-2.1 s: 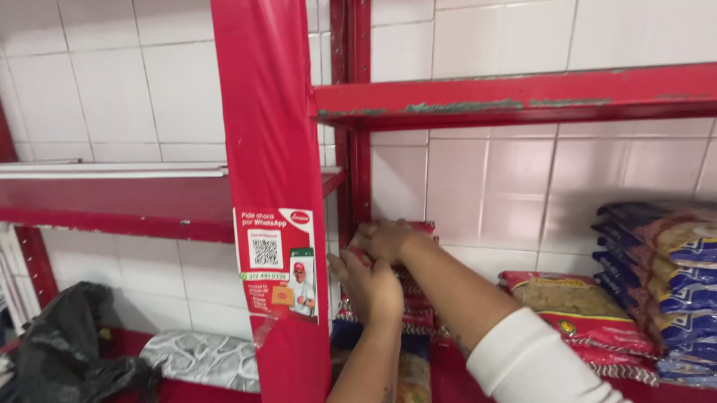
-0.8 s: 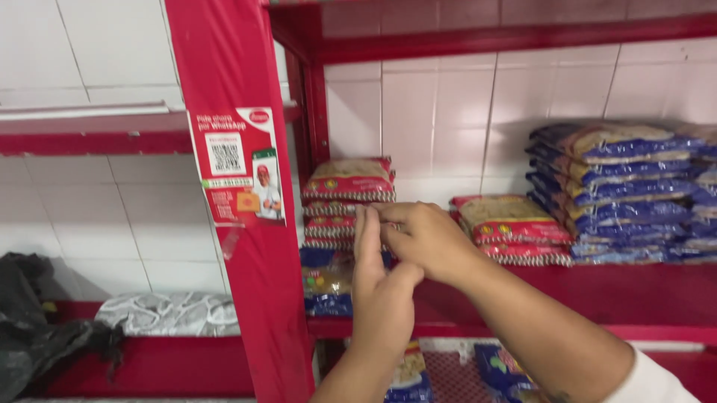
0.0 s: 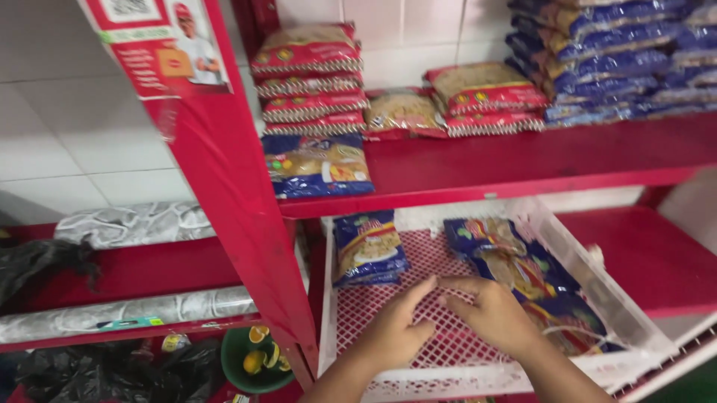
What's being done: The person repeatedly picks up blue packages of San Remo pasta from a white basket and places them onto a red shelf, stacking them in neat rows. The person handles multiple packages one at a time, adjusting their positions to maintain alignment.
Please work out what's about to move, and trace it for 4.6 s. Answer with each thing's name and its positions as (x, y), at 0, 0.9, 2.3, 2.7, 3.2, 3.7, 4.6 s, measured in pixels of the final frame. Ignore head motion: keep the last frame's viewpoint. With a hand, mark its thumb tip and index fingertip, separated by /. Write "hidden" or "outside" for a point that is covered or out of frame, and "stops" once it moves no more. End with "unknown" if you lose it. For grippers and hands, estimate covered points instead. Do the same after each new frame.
blue San Remo pasta package: (519, 272) (519, 272) (531, 265) (511, 286) (520, 303) (521, 311) (521, 320)
left hand: (429, 321)/(433, 277) (497, 292)/(476, 301) (575, 324)/(541, 332) (459, 254)/(476, 280) (520, 308)/(497, 286) (515, 297)/(495, 277) (518, 306)/(500, 281)
right hand: (442, 298)/(435, 281) (534, 307)/(524, 296) (550, 267)/(528, 267) (534, 276)/(516, 276) (528, 292)/(528, 286) (537, 299)/(535, 287) (571, 245)/(555, 260)

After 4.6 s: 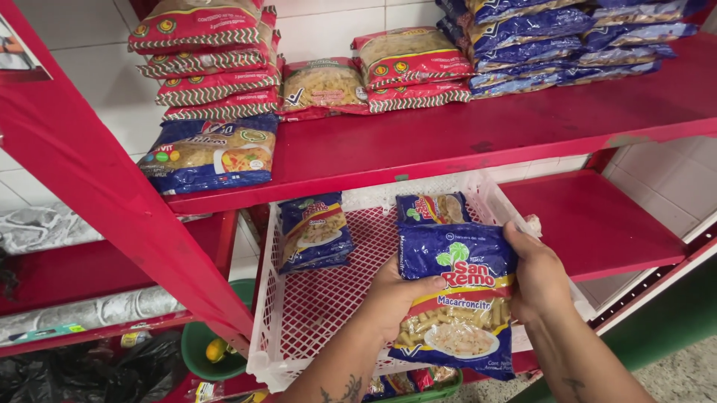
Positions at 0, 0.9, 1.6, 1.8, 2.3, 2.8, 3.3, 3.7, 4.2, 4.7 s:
blue San Remo pasta package: (455, 297) (451, 304) (437, 291) (439, 292) (449, 283) (465, 277) (468, 271) (480, 266) (510, 306) (567, 299)
left hand: (447, 285)/(434, 260) (458, 279)/(438, 262) (431, 262)/(413, 248) (430, 259)/(416, 240) (427, 252)/(413, 239) (416, 210)/(412, 211) (374, 207)/(383, 210) (466, 326)/(454, 278) (490, 303)/(477, 285) (535, 291)/(545, 259)
right hand: (503, 219)/(489, 235) (445, 215)/(469, 245) (494, 233)/(505, 214) (454, 269)/(447, 232) (466, 263)/(484, 248) (467, 273)/(465, 247) (467, 258)/(472, 246) (491, 249)/(488, 240) (522, 320)/(517, 285) (586, 293)/(571, 257)

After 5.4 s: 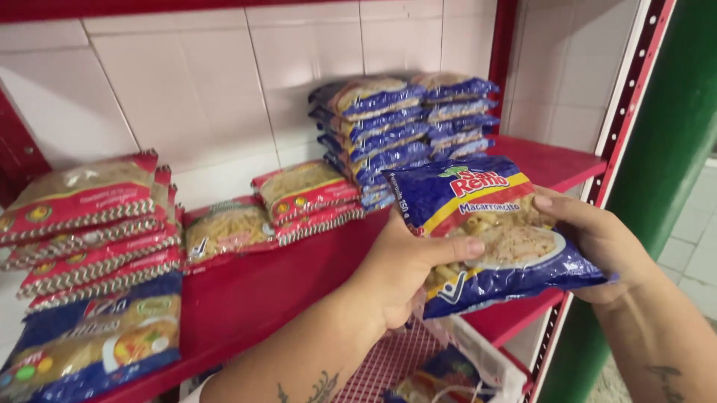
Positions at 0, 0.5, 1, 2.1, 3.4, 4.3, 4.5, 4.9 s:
blue San Remo pasta package: (491, 229) (476, 118) (464, 58) (437, 66) (445, 77) (429, 73) (424, 72) (422, 78)
left hand: (483, 252)/(453, 203) (451, 103)/(434, 99) (452, 43)/(413, 48) (421, 67)/(384, 51) (442, 46)/(425, 50) (425, 29)/(391, 49) (391, 53)/(361, 74) (397, 73)/(371, 85)
right hand: (533, 204)/(487, 194) (525, 83)/(492, 101) (541, 8)/(490, 17) (456, 58)/(458, 47) (447, 66)/(448, 69) (451, 52)/(460, 59) (429, 35)/(440, 36) (394, 66)/(399, 83)

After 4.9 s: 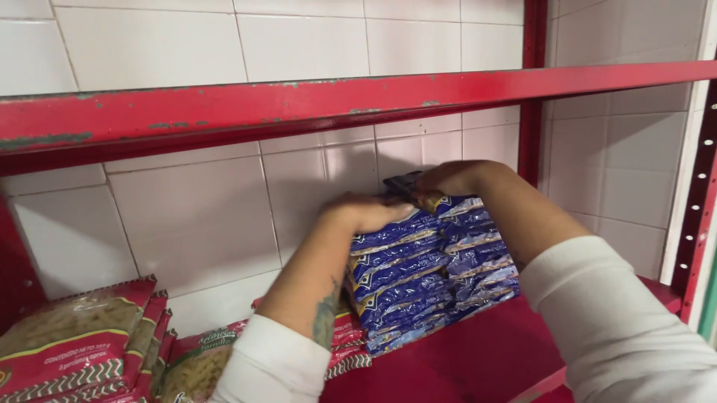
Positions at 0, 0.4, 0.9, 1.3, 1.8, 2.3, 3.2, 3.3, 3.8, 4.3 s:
blue San Remo pasta package: (446, 197) (443, 196) (445, 196) (446, 195) (456, 213) hidden hidden hidden hidden hidden
left hand: (415, 206)/(390, 206) (427, 207)/(399, 194) (428, 212)/(404, 204) (420, 212)/(402, 200) (441, 229)/(408, 208) outside outside outside outside outside
right hand: (414, 189)/(421, 201) (393, 189)/(398, 194) (406, 191)/(415, 191) (412, 186)/(436, 181) (422, 181)/(431, 180) (457, 401)/(443, 375) outside outside outside outside

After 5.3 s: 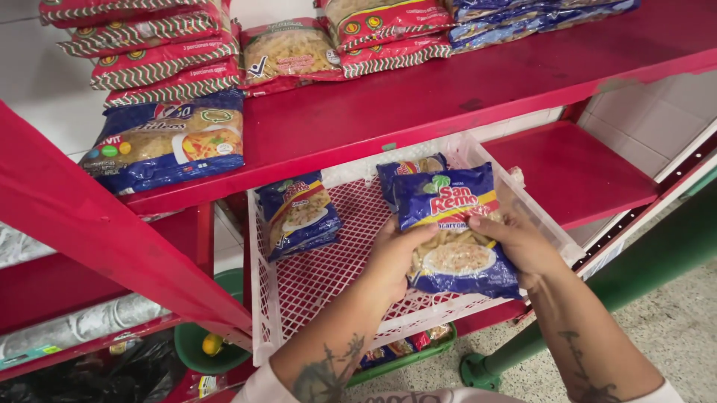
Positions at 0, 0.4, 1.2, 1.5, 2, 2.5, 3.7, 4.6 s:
blue San Remo pasta package: (456, 229) (453, 245) (465, 249) (464, 252) (464, 246) (462, 233) (431, 217) (423, 229)
left hand: (442, 229)/(424, 223) (441, 223)/(422, 215) (373, 198)/(401, 202) (440, 203)/(431, 197) (421, 185)/(427, 193) (423, 198)/(425, 208) (412, 218)/(410, 220) (405, 222)/(408, 219)
right hand: (466, 227)/(464, 222) (465, 247)/(466, 220) (475, 229)/(481, 216) (466, 237)/(479, 205) (495, 189)/(495, 191) (503, 173)/(499, 183) (485, 231)/(489, 245) (432, 288)/(448, 308)

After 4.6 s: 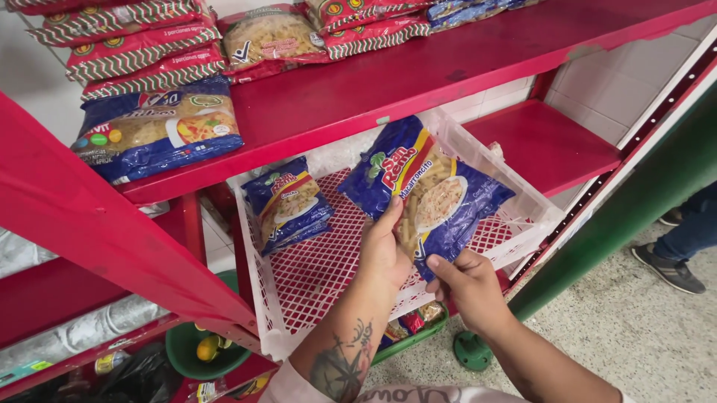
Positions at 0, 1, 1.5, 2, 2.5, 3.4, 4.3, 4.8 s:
blue San Remo pasta package: (426, 193) (472, 230) (505, 239) (572, 145) (586, 27) outside outside outside
left hand: (400, 197)/(402, 196) (458, 250)/(431, 219) (486, 273)/(472, 212) (548, 162)/(521, 111) (574, 15)/outside outside outside outside
right hand: (430, 260)/(448, 277) (487, 238)/(489, 225) (531, 242)/(515, 222) (612, 139)/(591, 132) (635, 5)/outside outside outside outside

